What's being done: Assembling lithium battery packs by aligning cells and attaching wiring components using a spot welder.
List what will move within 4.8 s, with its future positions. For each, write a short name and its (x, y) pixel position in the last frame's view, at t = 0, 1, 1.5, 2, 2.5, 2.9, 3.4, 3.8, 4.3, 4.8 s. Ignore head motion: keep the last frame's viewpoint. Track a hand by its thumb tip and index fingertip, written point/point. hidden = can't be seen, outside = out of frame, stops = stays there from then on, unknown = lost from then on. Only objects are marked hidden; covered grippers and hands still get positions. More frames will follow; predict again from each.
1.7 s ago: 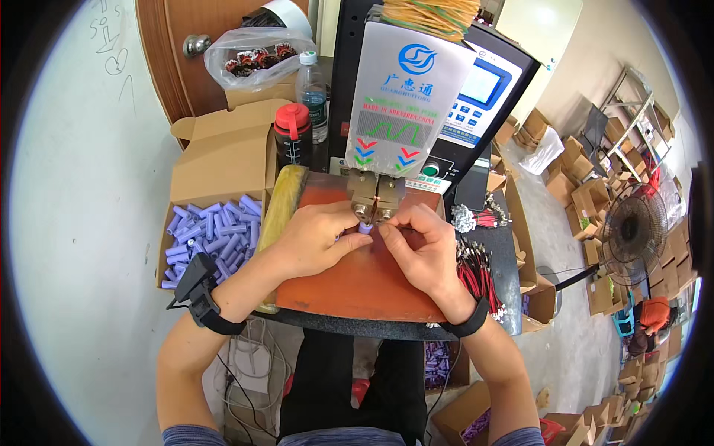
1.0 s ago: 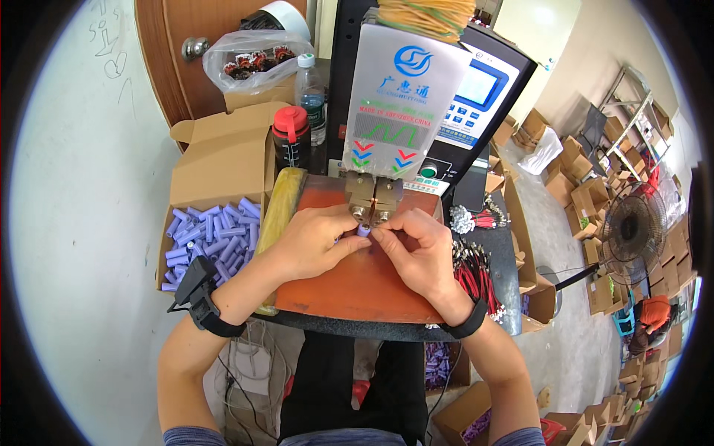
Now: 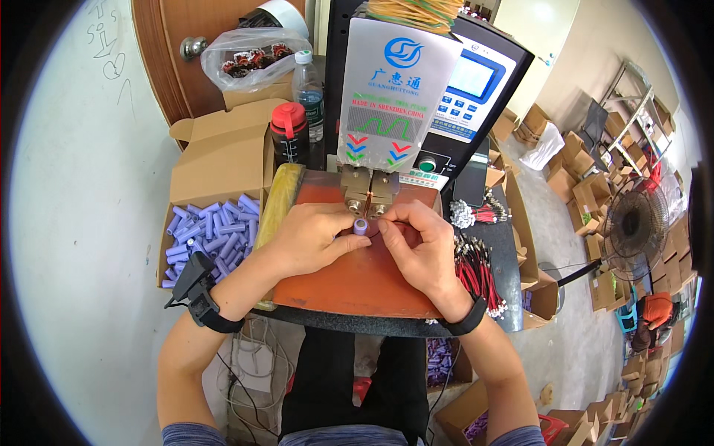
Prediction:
purple battery cell: (360, 226) (362, 225) (370, 231) (507, 359) hidden hidden hidden hidden hidden hidden
purple battery cell: hidden hidden (321, 212) (314, 196) (328, 213) (341, 225) (360, 226) (344, 230) (355, 221) (362, 225)
purple battery cell: hidden hidden hidden (303, 208) (314, 219) (319, 226) hidden hidden hidden hidden
red and black wire lead: (377, 219) (377, 219) (388, 220) (519, 345) hidden hidden hidden hidden hidden hidden
red and black wire lead: hidden hidden hidden hidden hidden (485, 297) (414, 214) (405, 209) (396, 218) (388, 220)
left hand: (366, 245)/(359, 230) (364, 239)/(362, 227) (344, 212)/(346, 193) (333, 199)/(339, 182) (347, 216)/(344, 216) (358, 239)/(349, 224) (357, 241)/(358, 222) (351, 238)/(353, 225) (357, 234)/(349, 228) (361, 238)/(356, 228)
right hand: (386, 223)/(388, 218) (378, 223)/(385, 221) (392, 225)/(396, 221) (517, 351)/(517, 352) (466, 311)/(472, 308) (487, 299)/(489, 301) (423, 218)/(421, 217) (393, 204)/(393, 205) (382, 218)/(382, 215) (378, 224)/(377, 221)

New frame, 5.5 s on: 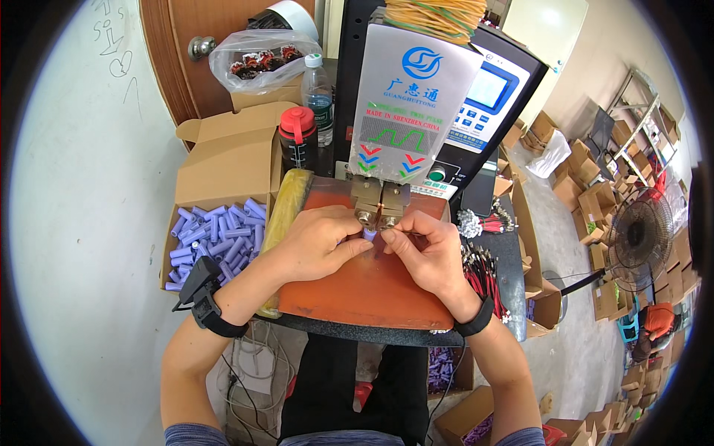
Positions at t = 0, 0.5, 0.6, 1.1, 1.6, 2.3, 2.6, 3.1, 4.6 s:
purple battery cell: (369, 234) (370, 234) (369, 234) (369, 235) (335, 227) (370, 234) (370, 235) (369, 235) hidden
red and black wire lead: (402, 232) (400, 231) (398, 231) (396, 232) (412, 228) (380, 249) (380, 252) (379, 253) hidden
left hand: (367, 247)/(358, 238) (367, 247)/(362, 236) (369, 247)/(364, 236) (368, 246)/(365, 236) (359, 221)/(357, 210) (368, 246)/(360, 237) (368, 246)/(361, 237) (367, 244)/(364, 235) (359, 241)/(359, 231)
right hand: (387, 234)/(388, 235) (385, 235)/(386, 234) (383, 235)/(384, 234) (382, 236)/(384, 232) (389, 228)/(402, 207) (394, 231)/(393, 226) (391, 233)/(393, 229) (387, 233)/(390, 231) (495, 291)/(499, 298)

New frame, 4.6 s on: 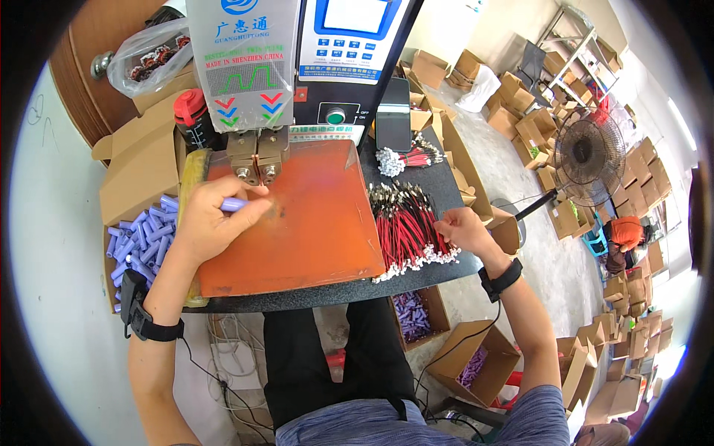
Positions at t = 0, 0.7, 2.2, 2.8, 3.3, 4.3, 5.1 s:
purple battery cell: (233, 205) (260, 201) (276, 197) (275, 196) (275, 197) (274, 196) hidden
red and black wire lead: hidden (431, 239) (322, 144) (304, 176) (302, 181) (286, 188) (325, 183)
right hand: (436, 227)/(443, 232) (434, 240)/(435, 238) (324, 162)/(312, 151) (299, 174)/(292, 170) (296, 186)/(297, 182) (283, 193)/(293, 189) (298, 180)/(305, 171)

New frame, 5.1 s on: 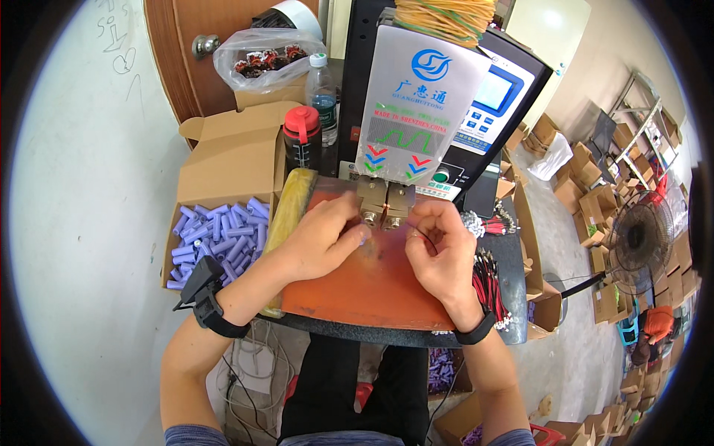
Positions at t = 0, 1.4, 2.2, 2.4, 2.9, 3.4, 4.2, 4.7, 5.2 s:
red and black wire lead: (425, 236) (387, 243) (387, 243) (387, 244) (387, 243) (386, 242) (386, 240) hidden hidden
left hand: (367, 236)/(365, 226) (375, 247)/(375, 233) (375, 248)/(371, 235) (376, 248)/(370, 237) (376, 248)/(370, 238) (376, 249)/(375, 234) (373, 248)/(374, 235) (362, 246)/(365, 228) (238, 260)/(241, 227)
right hand: (402, 228)/(410, 221) (399, 228)/(396, 225) (390, 233)/(395, 232) (393, 233)/(397, 234) (399, 238)/(396, 230) (397, 239)/(396, 235) (392, 239)/(391, 224) (395, 238)/(397, 233) (396, 238)/(393, 233)

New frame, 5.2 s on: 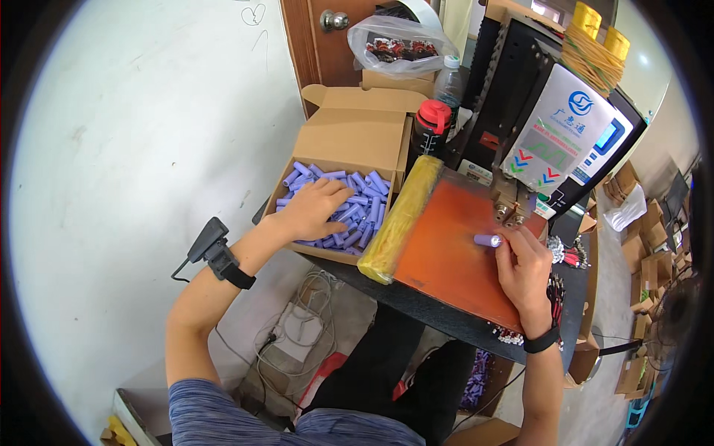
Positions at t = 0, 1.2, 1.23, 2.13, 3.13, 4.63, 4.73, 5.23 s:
purple battery cell: (488, 240) (492, 244) (491, 244) (550, 370) hidden hidden hidden hidden
handful of purple battery cells: hidden (363, 213) (364, 213) (299, 194) (328, 291) (330, 302) (338, 300) (417, 315)
black smartphone: (566, 226) (566, 226) (566, 226) (566, 226) (586, 209) (599, 183) (599, 201) (599, 201)
yellow-handled pliers: hidden hidden hidden hidden hidden (554, 211) (553, 209) (578, 220)
left hand: (343, 225)/(354, 196) (356, 225)/(368, 209) (357, 225)/(369, 209) (296, 183)/(304, 180) (336, 298)/(341, 283) (340, 304)/(341, 299) (346, 303)/(349, 297) (424, 322)/(439, 309)
right hand: (502, 239)/(502, 234) (505, 241)/(503, 235) (505, 242)/(503, 235) (560, 356)/(557, 347) (570, 214)/(586, 208) (562, 198)/(578, 194) (544, 219)/(561, 218) (586, 216)/(582, 212)

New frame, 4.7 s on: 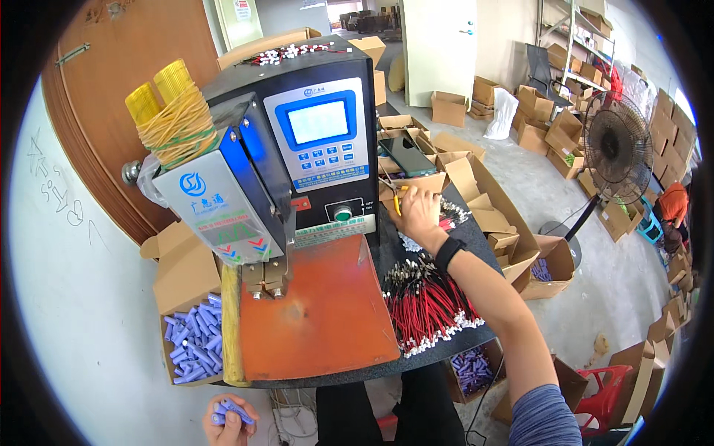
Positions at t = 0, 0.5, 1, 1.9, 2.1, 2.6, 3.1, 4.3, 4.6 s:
handful of purple battery cells: (230, 413) (272, 403) (312, 380) (308, 380) (309, 385) (322, 417) (299, 403) (279, 426) (264, 432)
yellow-handled pliers: (396, 198) (414, 197) (383, 374) (359, 380) (361, 389) (556, 344) (386, 412) (424, 183) (391, 151)
left hand: (234, 413)/(240, 405) (282, 405)/(289, 389) (323, 377)/(323, 361) (321, 376)/(314, 366) (319, 381)/(313, 371) (324, 418)/(326, 409) (315, 401)/(313, 387) (287, 428)/(295, 420) (271, 433)/(278, 428)
right hand: (395, 212)/(412, 198) (422, 185)/(418, 183) (398, 385)/(395, 353) (377, 388)/(368, 371) (370, 409)/(369, 392) (508, 391)/(520, 371) (402, 431)/(390, 424) (422, 199)/(431, 191) (383, 164)/(390, 159)

